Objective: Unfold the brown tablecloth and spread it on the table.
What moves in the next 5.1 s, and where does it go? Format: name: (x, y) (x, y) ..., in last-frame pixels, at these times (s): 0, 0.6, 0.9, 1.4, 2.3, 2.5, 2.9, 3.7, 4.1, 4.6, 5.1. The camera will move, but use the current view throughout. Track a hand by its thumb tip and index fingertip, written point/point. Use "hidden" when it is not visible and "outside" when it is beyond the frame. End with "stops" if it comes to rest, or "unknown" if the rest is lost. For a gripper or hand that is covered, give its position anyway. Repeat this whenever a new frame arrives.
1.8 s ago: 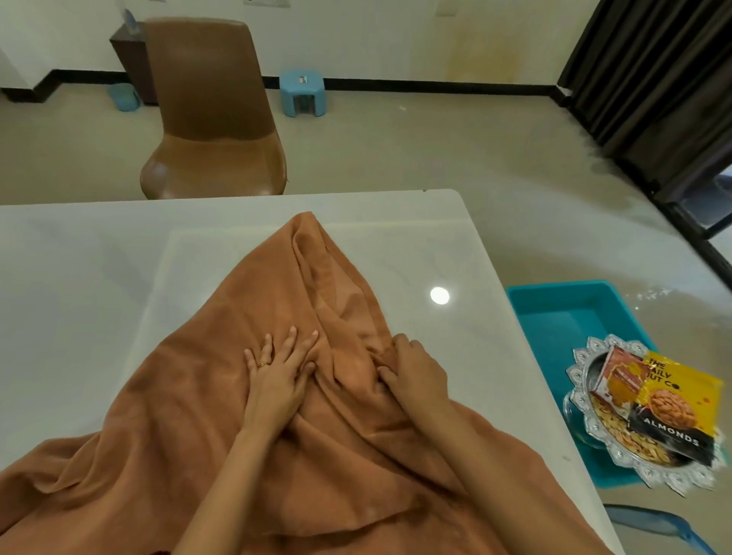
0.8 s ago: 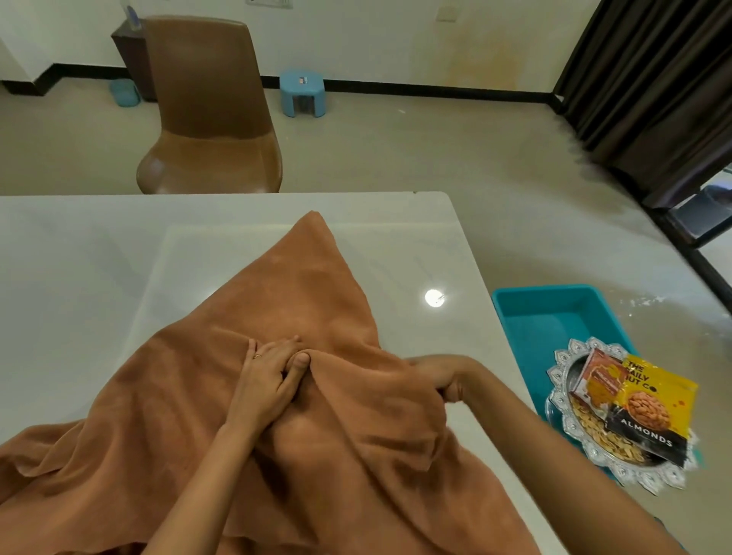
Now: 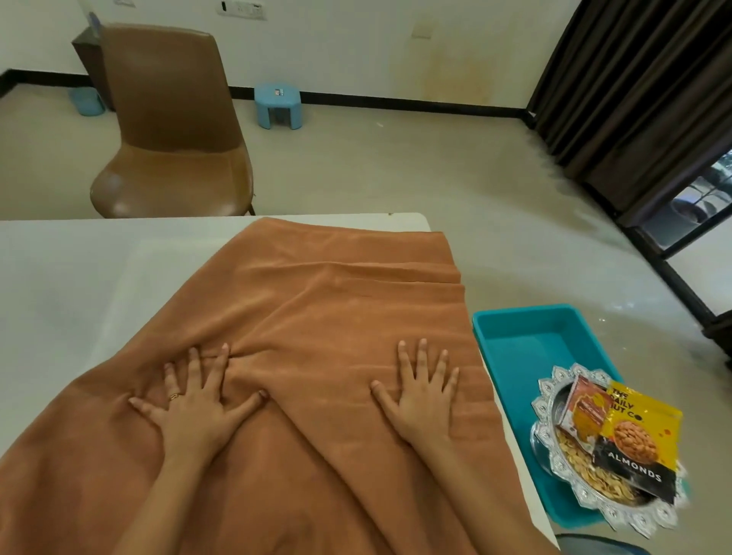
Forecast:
brown tablecloth: (303, 395) (319, 340) (327, 335) (336, 367) (321, 486) (328, 482) (328, 489) outside outside outside outside
left hand: (266, 387)/(227, 341) (290, 307)/(256, 273) (307, 298)/(274, 262) (320, 413)/(298, 366) outside outside outside outside outside outside outside
right hand: (375, 377)/(403, 339) (383, 283)/(400, 255) (397, 266)/(412, 241) (398, 453)/(417, 405) (451, 515)/(458, 458) (384, 498)/(400, 443) (304, 530)/(320, 461) outside outside outside outside

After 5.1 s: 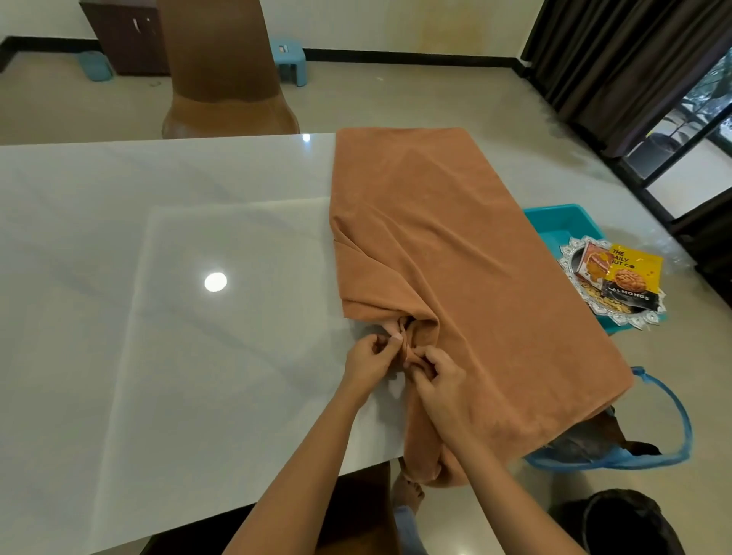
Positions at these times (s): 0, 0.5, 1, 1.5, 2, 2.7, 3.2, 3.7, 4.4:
brown tablecloth: (463, 292) (450, 299) (383, 348) (360, 347) (331, 334) (308, 309) (271, 311) (271, 302) (278, 284)
left hand: (401, 335)/(399, 349) (284, 327)/(288, 339) unknown
right hand: (411, 363)/(406, 358) (420, 368)/(436, 332) (457, 359)/(478, 325) (356, 340)/(370, 301) (352, 331)/(376, 288) (347, 266)/(366, 256) (274, 262)/(297, 226) (307, 244)/(306, 235) (346, 222)/(349, 216)

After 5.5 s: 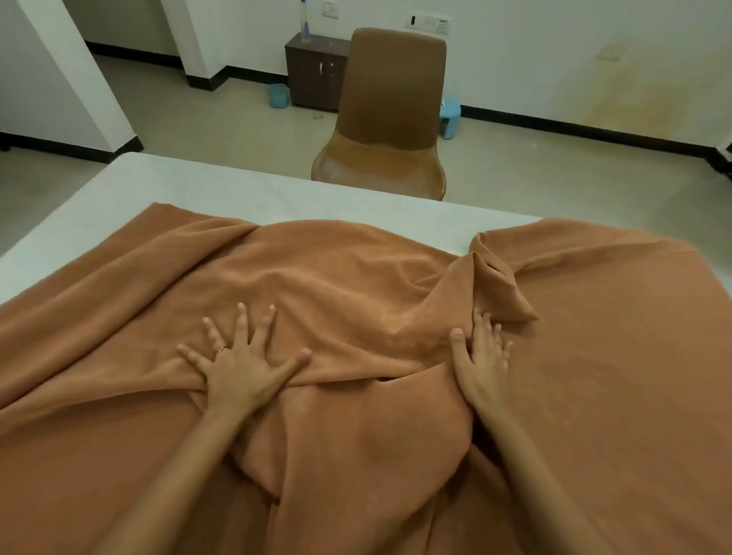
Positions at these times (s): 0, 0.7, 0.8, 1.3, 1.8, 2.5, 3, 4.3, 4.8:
brown tablecloth: (372, 383) (394, 346) (393, 347) (389, 356) (339, 445) (319, 474) (274, 483) (154, 445) (149, 422)
left hand: (300, 339)/(268, 299) (288, 314)/(259, 282) (282, 299)/(253, 270) (196, 302)/(188, 296) (183, 445)/(142, 391) (183, 463)/(170, 402) (178, 458)/(168, 401) outside outside
right hand: (452, 327)/(473, 305) (472, 330)/(489, 297) (475, 319)/(495, 289) (491, 311)/(499, 290) (418, 499)/(453, 431) (433, 470)/(456, 421) (258, 548)/(302, 466) (34, 536)/(116, 463) (33, 532)/(118, 469)

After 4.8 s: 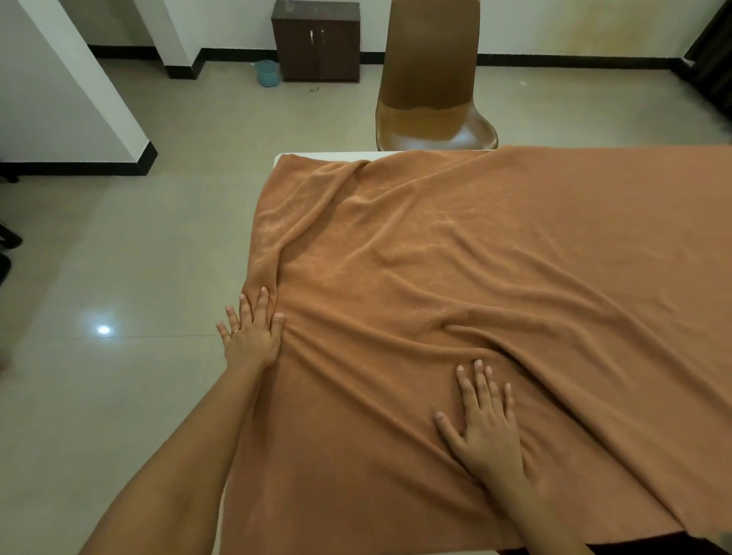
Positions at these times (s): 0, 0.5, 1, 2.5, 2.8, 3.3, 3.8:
brown tablecloth: (486, 332) (455, 329) (428, 319) (426, 239) (431, 239) (413, 223) (381, 211)
left hand: (280, 314)/(259, 291) (306, 328)/(303, 296) (304, 321)/(307, 287) (268, 169)/(266, 167) (280, 173)/(266, 174) (272, 157)/(266, 150) (237, 143)/(230, 142)
right hand: (439, 413)/(463, 370) (310, 368)/(330, 335) (294, 364)/(324, 334) (278, 247)/(314, 231) (276, 247)/(313, 229) (279, 246)/(314, 228) (280, 239)/(314, 229)

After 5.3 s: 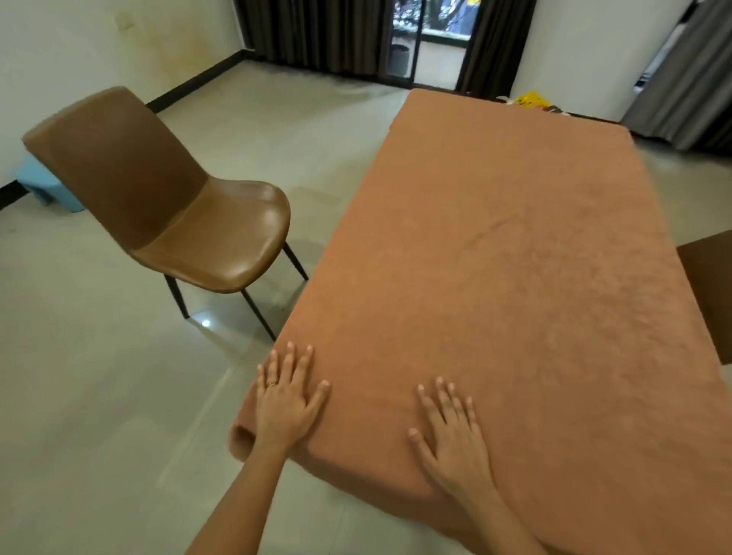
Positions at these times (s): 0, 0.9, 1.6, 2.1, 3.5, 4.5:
brown tablecloth: (503, 292) (522, 303) (531, 306) (511, 305) (421, 205) (454, 194)
left hand: (324, 383)/(306, 349) (460, 404)/(435, 367) (468, 421)/(451, 381) (345, 405)/(338, 370) (273, 305)/(292, 297) (366, 186)/(386, 187)
right hand: (415, 429)/(424, 389) (586, 465)/(609, 434) (518, 452)/(529, 411) (407, 419)/(417, 391) (309, 269)/(333, 258) (346, 220)/(364, 227)

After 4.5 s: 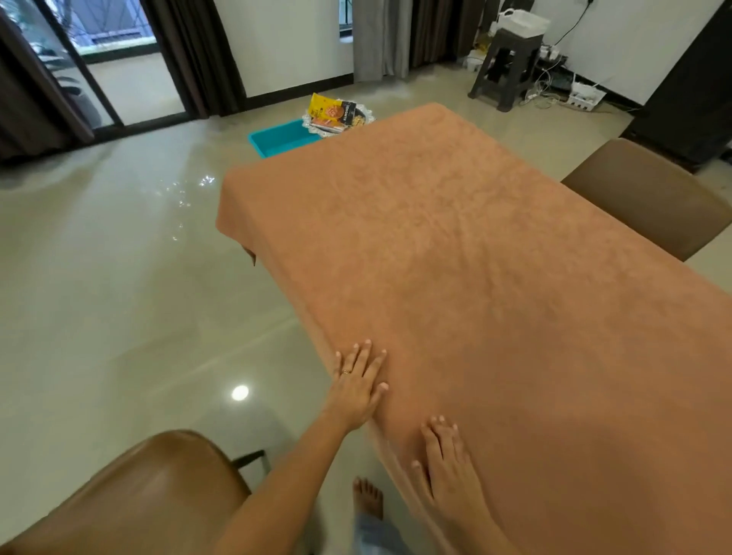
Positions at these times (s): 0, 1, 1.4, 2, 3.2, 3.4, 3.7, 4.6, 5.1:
brown tablecloth: (503, 315) (392, 217) (362, 197) (348, 166) (331, 152) (327, 152) (346, 158) (392, 151) (395, 146)
left hand: (385, 378)/(380, 343) (290, 257)/(289, 239) (273, 237)/(277, 232) (260, 188)/(262, 194) (245, 177)/(254, 168) (261, 152)/(271, 148) (275, 168)/(285, 156) (329, 153)/(331, 139) (360, 123)/(360, 120)
right hand: (412, 446)/(420, 420) (298, 278)/(316, 266) (289, 245)/(308, 241) (275, 207)/(291, 203) (281, 162)/(298, 155) (279, 164)/(290, 152) (299, 155)/(310, 146) (352, 135)/(354, 126) (370, 129)/(375, 122)

